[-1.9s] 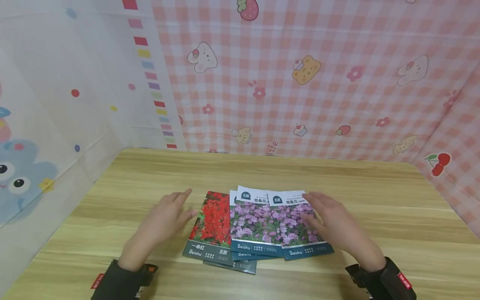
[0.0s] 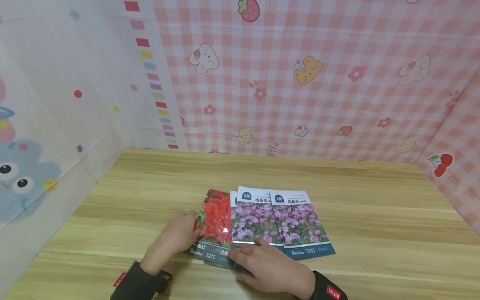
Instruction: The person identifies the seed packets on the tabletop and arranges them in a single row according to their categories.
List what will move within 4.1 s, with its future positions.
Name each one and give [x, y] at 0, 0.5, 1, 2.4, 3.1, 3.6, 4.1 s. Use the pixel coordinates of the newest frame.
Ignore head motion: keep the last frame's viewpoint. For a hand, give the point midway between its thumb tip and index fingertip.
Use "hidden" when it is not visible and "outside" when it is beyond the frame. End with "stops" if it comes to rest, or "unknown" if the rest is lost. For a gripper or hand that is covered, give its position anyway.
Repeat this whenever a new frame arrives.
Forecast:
red flower seed packet: [214, 224] [215, 222] [213, 219] [236, 204] [237, 202] [214, 196] [191, 202]
left hand: [201, 226] [201, 219] [198, 214] [214, 208] [215, 207] [195, 200] [176, 201]
right hand: [231, 261] [231, 261] [232, 257] [258, 213] [258, 213] [257, 213] [255, 218]

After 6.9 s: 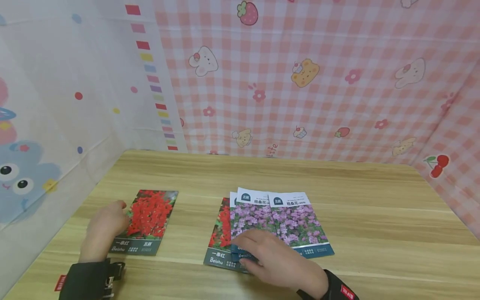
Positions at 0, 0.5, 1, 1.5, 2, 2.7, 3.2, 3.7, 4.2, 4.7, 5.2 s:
red flower seed packet: [225, 236] [225, 236] [225, 236] [225, 236] [225, 236] [226, 234] [227, 231] [221, 223] [217, 209] [233, 203] [235, 200]
purple flower seed packet: [233, 200] [233, 200] [233, 200] [233, 200] [233, 200] [235, 199] [237, 197] [242, 197] [243, 199] [246, 221] [251, 253]
purple flower seed packet: [254, 221] [254, 221] [254, 221] [254, 221] [254, 221] [256, 220] [257, 219] [261, 218] [260, 220] [268, 219] [268, 219]
purple flower seed packet: [299, 224] [299, 224] [299, 224] [299, 224] [299, 224] [302, 225] [303, 225] [307, 228] stops
left hand: [129, 210] [163, 205] [203, 221] [216, 231] [218, 236] [218, 231] [218, 229] [205, 221] [195, 213] [206, 213] [210, 213]
right hand: [235, 248] [244, 236] [246, 238] [246, 252] [247, 259] [248, 260] [248, 260] [250, 259] [249, 253] [250, 226] [255, 222]

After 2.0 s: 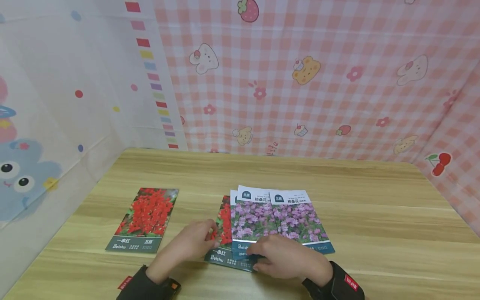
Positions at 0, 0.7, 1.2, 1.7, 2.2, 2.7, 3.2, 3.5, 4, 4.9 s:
red flower seed packet: [226, 234] [227, 232] [227, 229] [222, 221] [217, 208] [233, 202] [236, 198] [239, 200] stops
purple flower seed packet: [233, 198] [235, 197] [237, 195] [242, 195] [243, 197] [247, 219] [251, 251] stops
purple flower seed packet: [255, 219] [256, 218] [258, 217] [261, 216] [261, 218] [269, 218] stops
purple flower seed packet: [299, 222] [302, 223] [304, 224] [308, 226] stops
left hand: [219, 234] [219, 229] [218, 228] [205, 219] [196, 211] [207, 211] [210, 211] [213, 213] [216, 217] [216, 210]
right hand: [248, 257] [249, 258] [249, 258] [250, 257] [250, 251] [251, 224] [256, 220] [259, 220] [262, 218] [263, 217]

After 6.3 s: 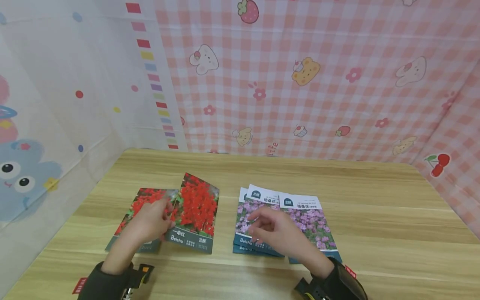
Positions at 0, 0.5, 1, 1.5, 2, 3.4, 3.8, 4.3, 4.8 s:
red flower seed packet: [195, 212] [193, 217] [193, 220] stops
left hand: [176, 216] [170, 226] [171, 229] [172, 230] [185, 226] [194, 222] [203, 227] [230, 244] [239, 265]
right hand: [245, 223] [229, 235] [211, 257] [206, 273] [207, 274] [218, 257] [239, 244] [252, 241] [252, 251]

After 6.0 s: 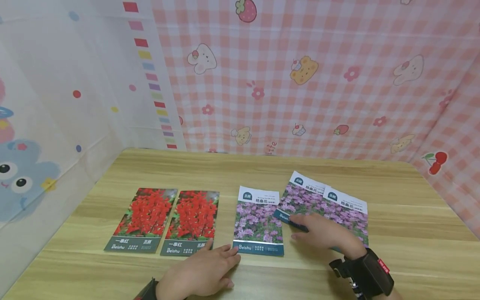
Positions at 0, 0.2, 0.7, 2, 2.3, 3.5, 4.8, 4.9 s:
purple flower seed packet: [259, 220] [259, 220] [259, 220] [250, 223] [248, 223] [242, 223] stops
right hand: [286, 222] [290, 220] [292, 218] [267, 236] [265, 239] [262, 242] [261, 240] [262, 238]

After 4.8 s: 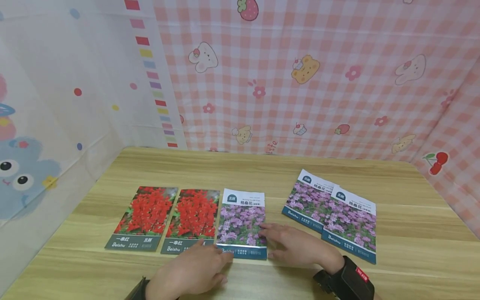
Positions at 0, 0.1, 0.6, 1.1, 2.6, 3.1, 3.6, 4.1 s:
purple flower seed packet: [310, 201] [310, 201] [310, 201] [310, 201] [311, 200] [318, 194] [308, 199] [283, 216]
purple flower seed packet: [352, 223] [352, 223] [352, 223] [352, 223] [352, 223] [361, 217] stops
left hand: [230, 266] [232, 263] [242, 253] [257, 238] unknown
right hand: [261, 239] [262, 237] [277, 217] [302, 200] [302, 219] [313, 214] [304, 217] [281, 239]

